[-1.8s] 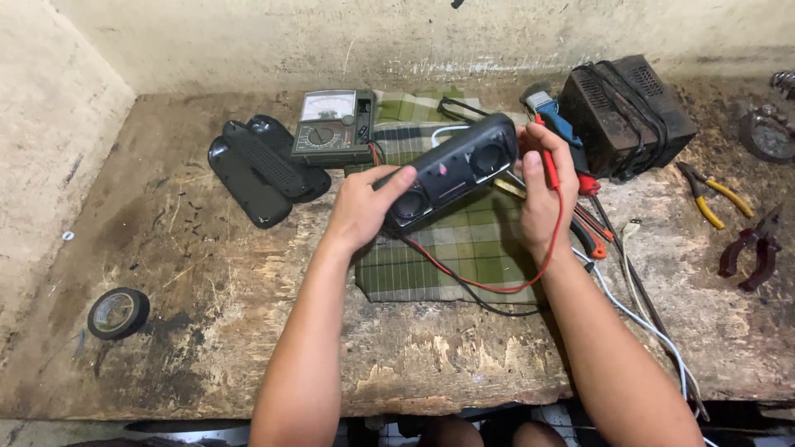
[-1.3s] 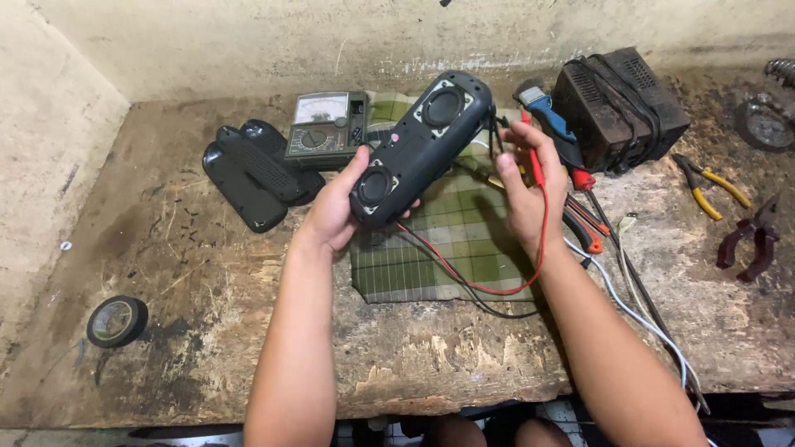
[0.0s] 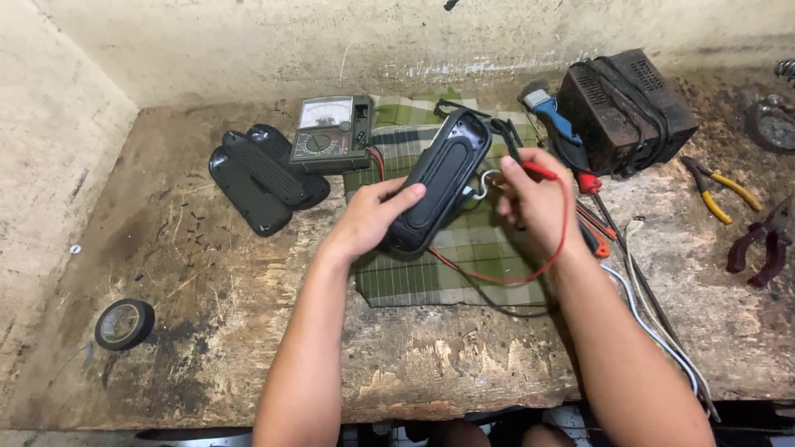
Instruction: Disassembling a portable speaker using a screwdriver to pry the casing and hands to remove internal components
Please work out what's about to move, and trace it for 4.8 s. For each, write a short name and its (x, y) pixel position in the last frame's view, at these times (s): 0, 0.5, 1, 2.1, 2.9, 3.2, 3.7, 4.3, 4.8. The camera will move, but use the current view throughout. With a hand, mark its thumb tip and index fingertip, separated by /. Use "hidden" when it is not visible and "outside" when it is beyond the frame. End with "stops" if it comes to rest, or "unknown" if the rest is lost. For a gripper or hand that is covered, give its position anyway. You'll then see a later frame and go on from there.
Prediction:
black portable speaker: (437, 181) (438, 195) (427, 197) stops
thin black oval plastic frame: (470, 114) (470, 114) (470, 114) (470, 114) (478, 89) (458, 121) (440, 116) (423, 124) (363, 130)
red multimeter probe with lead: (537, 169) (539, 165) (532, 171) (428, 217) (437, 218) stops
black multimeter probe with lead: (518, 211) (519, 157) hidden hidden hidden (582, 279) stops
left hand: (434, 196)/(432, 187) (422, 186)/(412, 185) (412, 195)/(390, 177) (330, 167)/(312, 150) (376, 156)/(380, 143) (390, 160)/(392, 147) (405, 158)/(406, 133) (407, 134)/(428, 140) (361, 125)/(372, 99)
right hand: (506, 162)/(501, 160) (517, 167)/(527, 137) (518, 157)/(518, 135) (477, 192)/(456, 186) (490, 100)/(495, 98) (471, 148)/(461, 148) (470, 158)/(464, 134) (446, 160)/(441, 188) (476, 151)/(460, 169)

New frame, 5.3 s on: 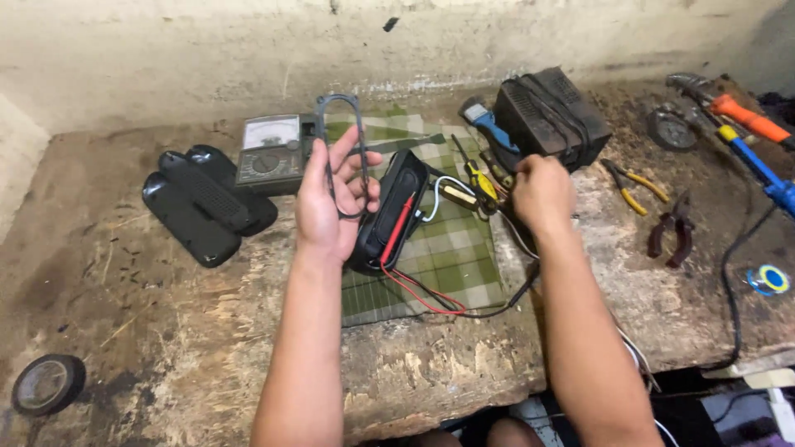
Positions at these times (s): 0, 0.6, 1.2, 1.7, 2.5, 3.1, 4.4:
thin black oval plastic frame: (343, 156) (327, 151) (354, 153) (368, 154) stops
orange and black utility knife: hidden hidden (523, 152) (427, 170) stops
left hand: (315, 143)/(360, 129) (305, 143)/(344, 132) (322, 143)/(367, 140) (383, 167)/(385, 154) (385, 173)/(384, 162) stops
right hand: (522, 176)/(520, 173) (520, 178)/(514, 173) (511, 161)/(527, 129) (419, 167)/(418, 142) (417, 170)/(420, 147) stops

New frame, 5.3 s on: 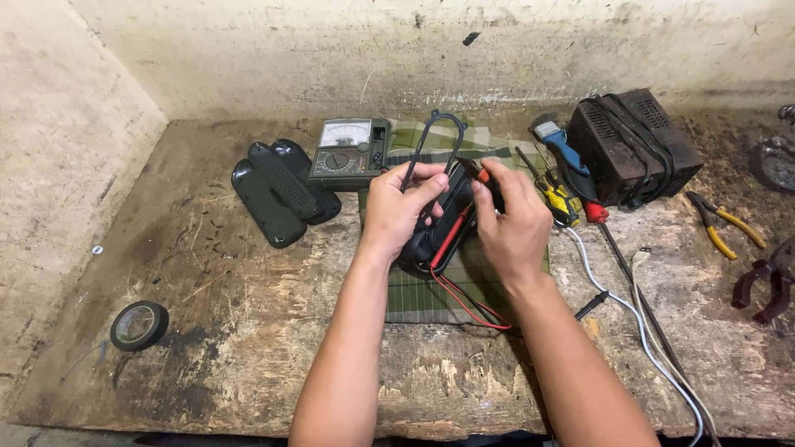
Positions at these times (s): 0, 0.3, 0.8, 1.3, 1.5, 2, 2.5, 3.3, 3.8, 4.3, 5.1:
orange and black utility knife: (489, 184) (480, 191) (473, 193) (471, 193) (473, 193) (469, 196) (486, 193) (493, 182) (483, 191) (500, 182) (488, 185)
left hand: (445, 179)/(444, 171) (439, 172)/(438, 168) (403, 153)/(429, 172) (403, 156)/(428, 172) (405, 155)/(428, 177) (406, 157)/(424, 184) (412, 164)/(429, 182) (423, 166)/(435, 193) (431, 167)/(447, 185) (426, 165)/(445, 180) (444, 184)/(444, 179)
right hand: (478, 181)/(482, 160) (465, 188)/(469, 168) (459, 190)/(461, 173) (456, 192)/(459, 174) (460, 191)/(462, 173) (453, 195)/(457, 176) (469, 192)/(473, 181) (479, 180)/(485, 165) (463, 187)/(469, 170) (484, 175)/(491, 160) (472, 184)/(478, 167)

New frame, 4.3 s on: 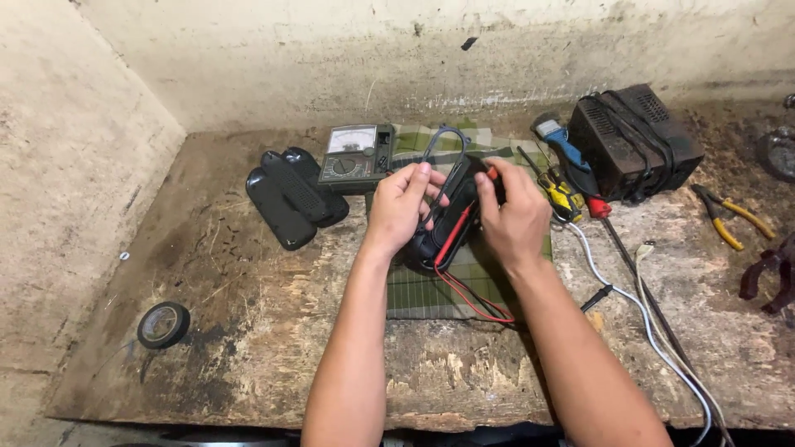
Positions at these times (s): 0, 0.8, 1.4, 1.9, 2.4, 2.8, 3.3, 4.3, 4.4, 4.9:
thin black oval plastic frame: (440, 174) (433, 169) (433, 170) (430, 168) (416, 162) (419, 157) (423, 153) (438, 158) (446, 159) (461, 164)
orange and black utility knife: (496, 181) (485, 184) (483, 186) (480, 187) (463, 200) (470, 195) (482, 192) (493, 189) stops
left hand: (424, 168)/(443, 181) (442, 185)/(442, 180) (443, 185)/(443, 180) (438, 183)/(440, 182) (406, 162)/(424, 175) (413, 164)/(429, 180) (403, 159)/(425, 170) (436, 164)/(447, 175) (426, 162)/(448, 177) (443, 171)/(457, 176)
right hand: (481, 175)/(487, 161) (469, 184)/(474, 168) (468, 183)/(474, 167) (464, 186)/(467, 170) (447, 199)/(449, 187) (455, 194)/(457, 179) (466, 186)/(466, 169) (476, 182)/(476, 165) stops

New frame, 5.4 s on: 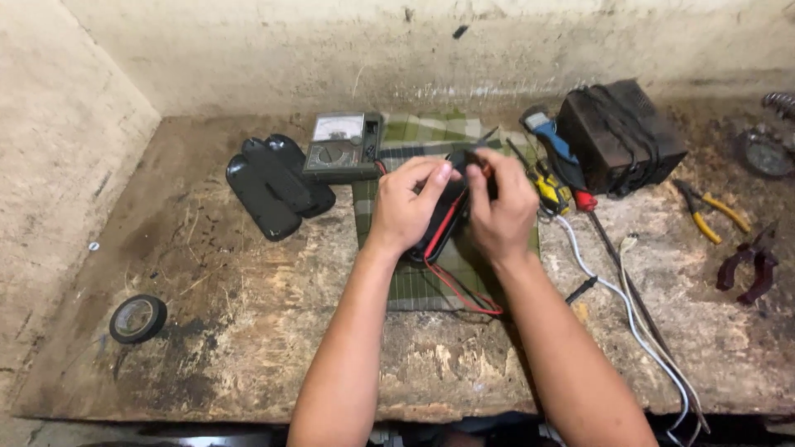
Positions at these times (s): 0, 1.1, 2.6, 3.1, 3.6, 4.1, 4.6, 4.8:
thin black oval plastic frame: (457, 159) (459, 159) (422, 146) (438, 168) (475, 173) (472, 186) (448, 205) (456, 200)
orange and black utility knife: (488, 178) (474, 185) (549, 211) stops
left hand: (448, 166)/(458, 174) (442, 166)/(456, 177) (416, 158)/(414, 159) (440, 171)/(433, 167) (472, 196)/(465, 178) (445, 181)/(432, 183) (443, 187)/(428, 181) (435, 182)/(420, 173)
right hand: (473, 166)/(476, 154) (458, 178)/(461, 166) (455, 195)/(461, 191) (459, 200)/(470, 203) (484, 167)/(499, 144) (492, 169)/(502, 150) (471, 178)/(479, 164) (474, 174)/(482, 162)

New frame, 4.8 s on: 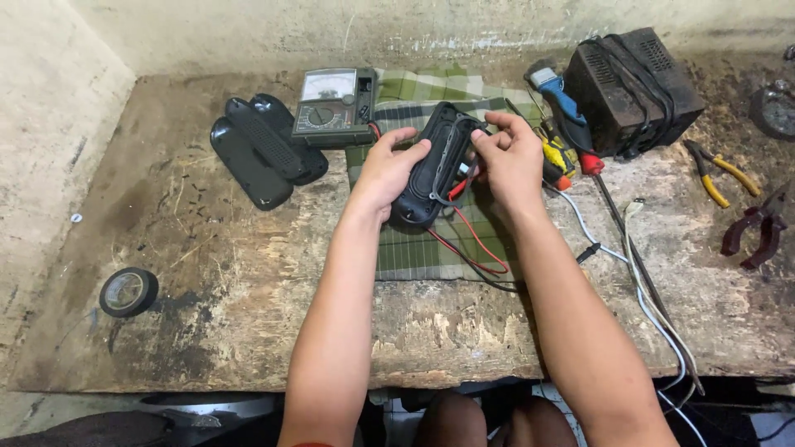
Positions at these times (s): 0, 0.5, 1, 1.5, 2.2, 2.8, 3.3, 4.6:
black portable speaker: (434, 166) (439, 152) (452, 150) (459, 150) (453, 145) (435, 127) (448, 130) (452, 145)
thin black oval plastic frame: (456, 161) (461, 161) (458, 148) (470, 151) (455, 146) (435, 128) (447, 131) (447, 143)
left hand: (434, 141)/(418, 133) (428, 128)/(413, 120) (444, 130)/(426, 127) (458, 136)/(425, 116) (443, 130)/(422, 115) (429, 129)/(409, 101) (439, 137)/(415, 96) (444, 121)/(428, 108)
right hand: (475, 133)/(484, 120) (471, 129)/(481, 108) (485, 129)/(492, 99) (491, 123)/(500, 109) (475, 131)/(484, 101) (454, 142)/(454, 109) (473, 132)/(489, 93) (474, 129)/(490, 101)

